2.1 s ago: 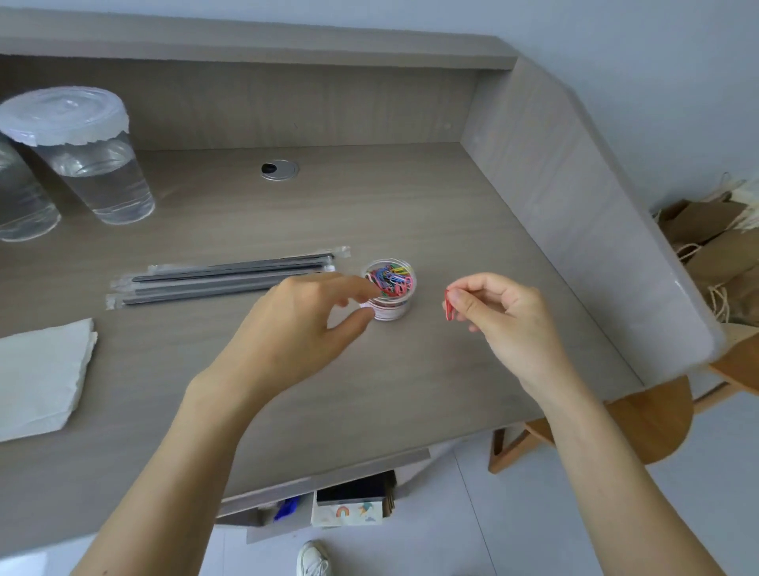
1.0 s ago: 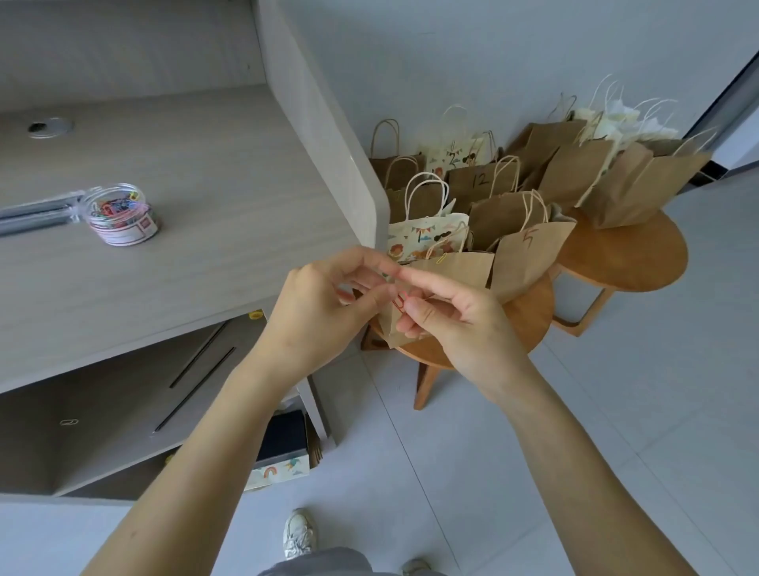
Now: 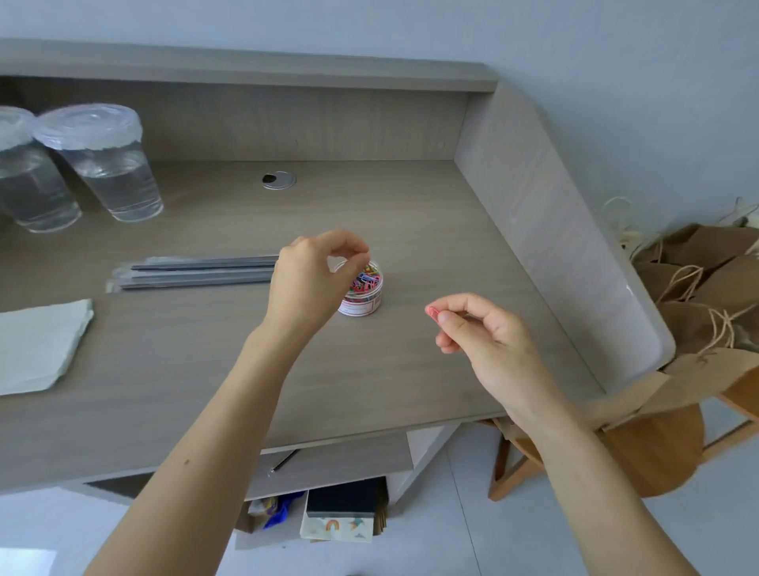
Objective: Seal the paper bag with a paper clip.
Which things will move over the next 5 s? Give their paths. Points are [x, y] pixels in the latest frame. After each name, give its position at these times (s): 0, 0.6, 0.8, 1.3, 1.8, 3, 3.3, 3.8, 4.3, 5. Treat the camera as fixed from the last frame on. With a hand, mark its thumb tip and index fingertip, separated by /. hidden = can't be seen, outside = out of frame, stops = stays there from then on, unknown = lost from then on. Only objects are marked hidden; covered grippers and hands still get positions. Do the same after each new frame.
red paper clip: [432, 312] [591, 400] outside outside outside outside outside outside stops
left hand: [362, 251]/[365, 250] [531, 386]/[516, 370] [717, 511]/[685, 486] outside outside outside outside outside outside outside
right hand: [438, 311]/[424, 314] [570, 387]/[574, 398] [752, 497]/outside outside outside outside outside outside outside outside

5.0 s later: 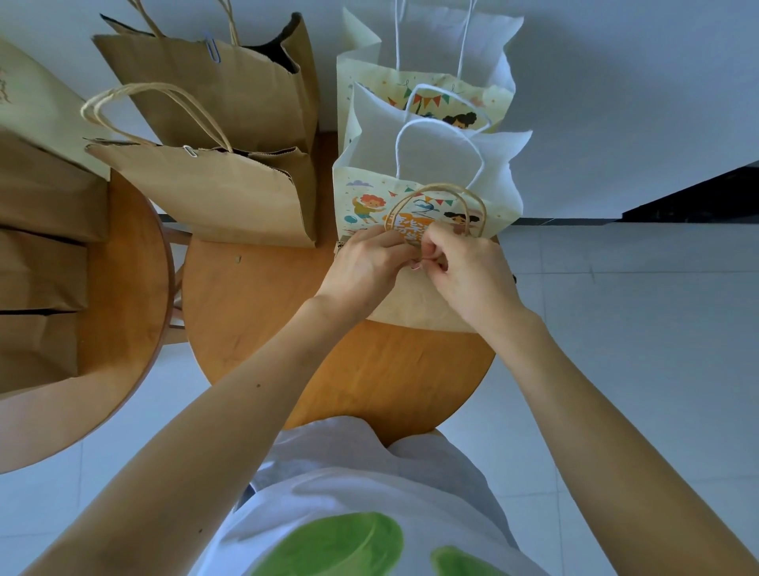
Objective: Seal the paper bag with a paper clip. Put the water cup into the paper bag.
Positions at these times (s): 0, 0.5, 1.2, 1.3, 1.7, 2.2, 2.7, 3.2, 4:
red paper clip: [416, 264] [421, 263] [394, 281] [368, 282] [217, 262] [198, 235] [172, 257] [172, 257] hidden
brown paper bag: [417, 297] [418, 294] [394, 304] [374, 308] [244, 295] [226, 268] [236, 270] stops
left hand: [406, 261]/[414, 256] [395, 252]/[403, 248] [333, 276]/[349, 273] [305, 280]/[318, 277] [136, 263]/[158, 260] [128, 227]/[140, 213] [69, 325]/[79, 292] outside unknown
right hand: [423, 255]/[429, 250] [458, 269]/[453, 256] [470, 304]/[477, 311] [448, 303]/[455, 310] [308, 281]/[320, 296] [279, 261]/[283, 249] [211, 347]/[209, 300] outside unknown

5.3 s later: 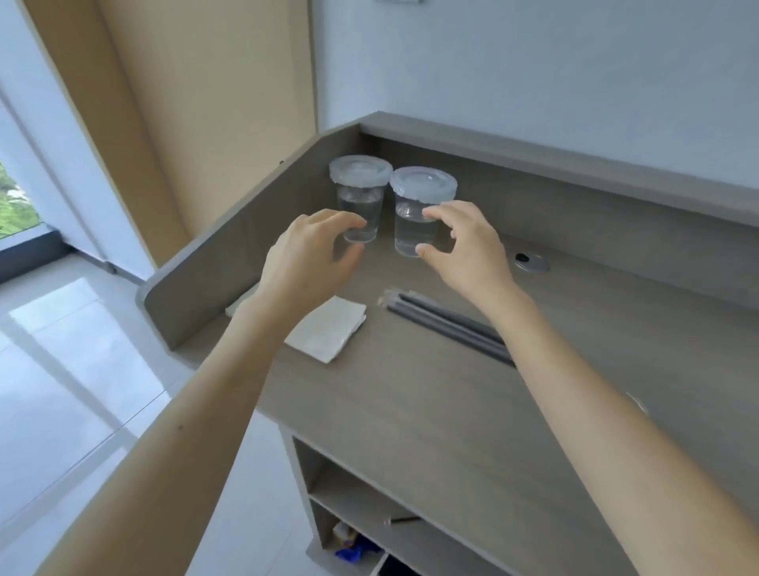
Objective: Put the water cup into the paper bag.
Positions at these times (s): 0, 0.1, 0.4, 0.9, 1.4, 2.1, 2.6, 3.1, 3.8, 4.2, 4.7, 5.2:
clear lidded water cup: [420, 211] [420, 211] [418, 210] [429, 219] [557, 294] hidden hidden hidden hidden hidden outside outside
left hand: [355, 241]/[362, 219] [351, 223]/[357, 203] [356, 205]/[358, 184] [358, 194]/[362, 180] [469, 260]/[481, 240] unknown
right hand: [420, 243]/[422, 210] [414, 230]/[425, 191] [396, 211]/[421, 171] [407, 203]/[425, 183] [534, 264]/[573, 229] unknown

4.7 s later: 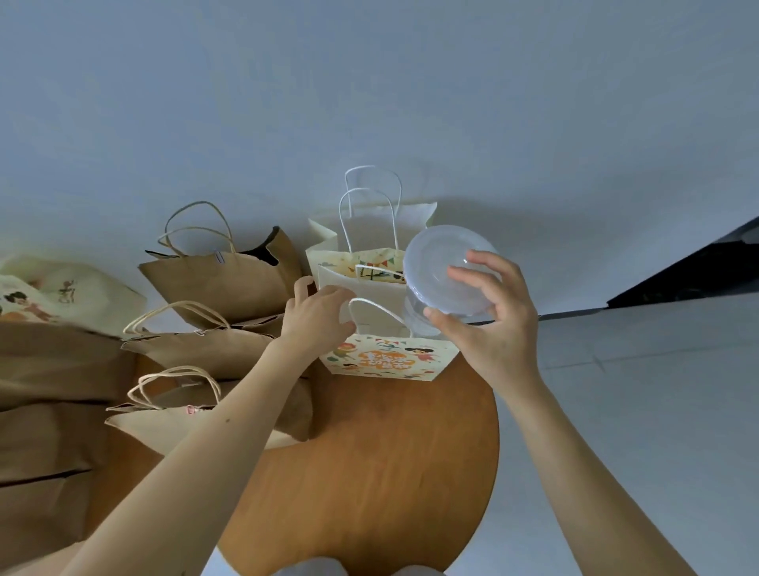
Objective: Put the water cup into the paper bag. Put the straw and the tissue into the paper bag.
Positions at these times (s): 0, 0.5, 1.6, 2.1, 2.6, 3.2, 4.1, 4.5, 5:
clear lidded water cup: [444, 280] [387, 313] hidden hidden hidden hidden hidden hidden hidden
white patterned paper bag: [387, 336] [371, 332] [384, 332] [387, 332] [370, 368] stops
left hand: [352, 318]/[353, 283] [362, 359]/[347, 268] [360, 354]/[344, 264] [358, 340]/[348, 270] [306, 346]/[300, 291] outside unknown
right hand: [429, 306]/[450, 269] [374, 344]/[393, 316] [370, 366]/[375, 345] [396, 362]/[399, 347] [386, 330]/[385, 315] outside unknown

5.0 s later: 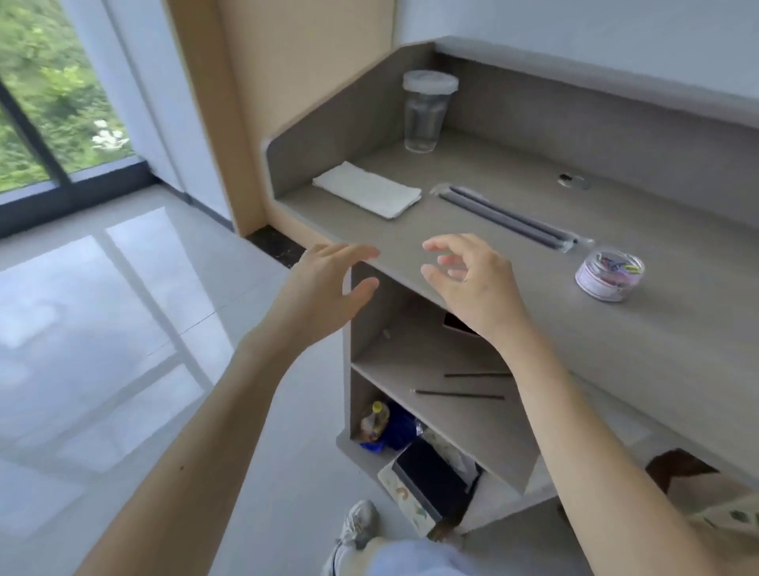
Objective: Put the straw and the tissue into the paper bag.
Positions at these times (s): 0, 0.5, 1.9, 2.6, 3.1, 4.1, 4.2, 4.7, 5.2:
wrapped black straw: [500, 220] [500, 220] [439, 220] [500, 393] outside hidden hidden hidden hidden
white tissue: [368, 189] [368, 189] [379, 184] [562, 347] outside hidden hidden hidden hidden
left hand: [375, 278]/[379, 252] [395, 223]/[406, 207] [387, 185]/[391, 189] [555, 365]/[571, 362] outside unknown
right hand: [424, 266]/[420, 247] [440, 209]/[446, 194] [433, 208]/[432, 214] [592, 347]/[581, 340] unknown

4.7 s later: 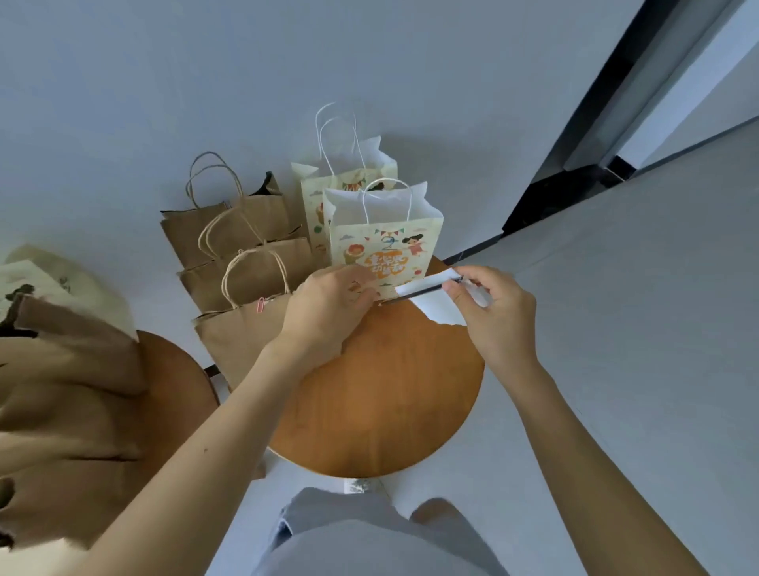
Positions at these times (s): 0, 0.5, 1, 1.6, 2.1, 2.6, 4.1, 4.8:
white patterned paper bag: [384, 242] [387, 235] [384, 240] [382, 243] [386, 227] [390, 233] stops
wrapped black straw: [420, 291] [436, 174] [445, 140] [433, 157] [420, 180] [422, 185] hidden hidden
white tissue: [440, 298] [449, 176] [455, 141] [440, 163] [436, 182] [437, 185] hidden hidden
left hand: [369, 288]/[371, 279] [361, 213]/[358, 204] [376, 215]/[354, 187] [392, 241]/[355, 192] [357, 206]/[370, 208] [395, 237]/[374, 173] [379, 187]/[373, 173] [284, 345]/[273, 328]
right hand: [449, 281]/[452, 269] [453, 149]/[453, 154] [464, 107]/[461, 115] [447, 136]/[442, 142] [436, 162]/[432, 162] [439, 166]/[434, 167] [409, 197]/[397, 191] [314, 319]/[297, 312]

